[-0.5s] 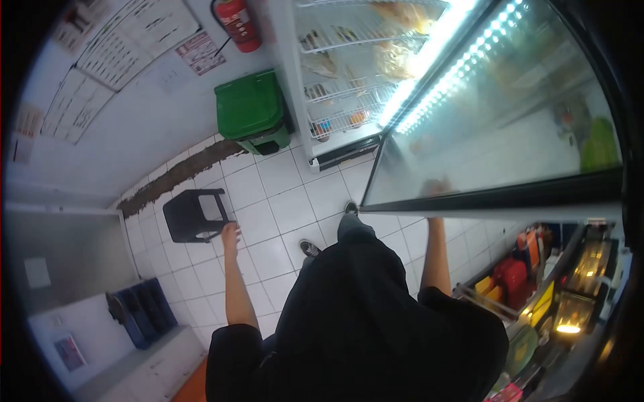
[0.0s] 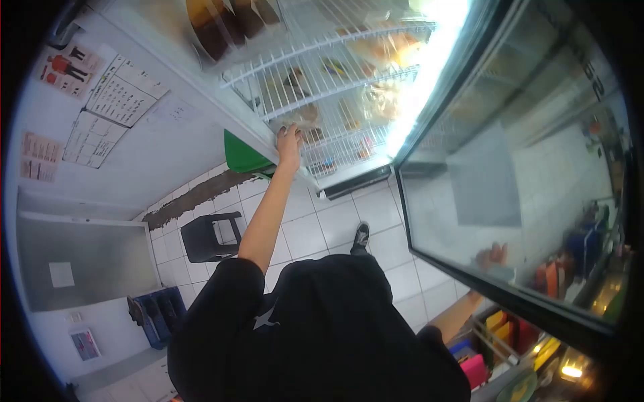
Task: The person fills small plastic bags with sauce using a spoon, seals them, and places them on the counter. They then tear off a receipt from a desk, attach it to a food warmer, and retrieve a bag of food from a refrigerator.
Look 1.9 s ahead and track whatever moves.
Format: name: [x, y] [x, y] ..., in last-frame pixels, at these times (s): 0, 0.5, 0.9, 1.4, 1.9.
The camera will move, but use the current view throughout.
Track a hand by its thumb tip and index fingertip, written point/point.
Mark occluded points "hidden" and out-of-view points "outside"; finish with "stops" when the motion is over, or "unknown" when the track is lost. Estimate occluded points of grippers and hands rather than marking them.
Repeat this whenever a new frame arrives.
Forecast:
glass refrigerator door: [503, 176] [508, 171] [506, 172] [505, 182] [487, 166]
clear plastic bag of brown food: [300, 118] [302, 119] [316, 120] [299, 243] [240, 267]
left hand: [294, 126]/[291, 124] [296, 114]/[286, 113] [297, 116]/[292, 112] [274, 246]/[289, 238] [217, 276]/[232, 262]
right hand: [505, 259]/[502, 250] [502, 250]/[506, 242] [502, 249]/[503, 240] [478, 262]/[471, 251] [424, 236]/[415, 233]

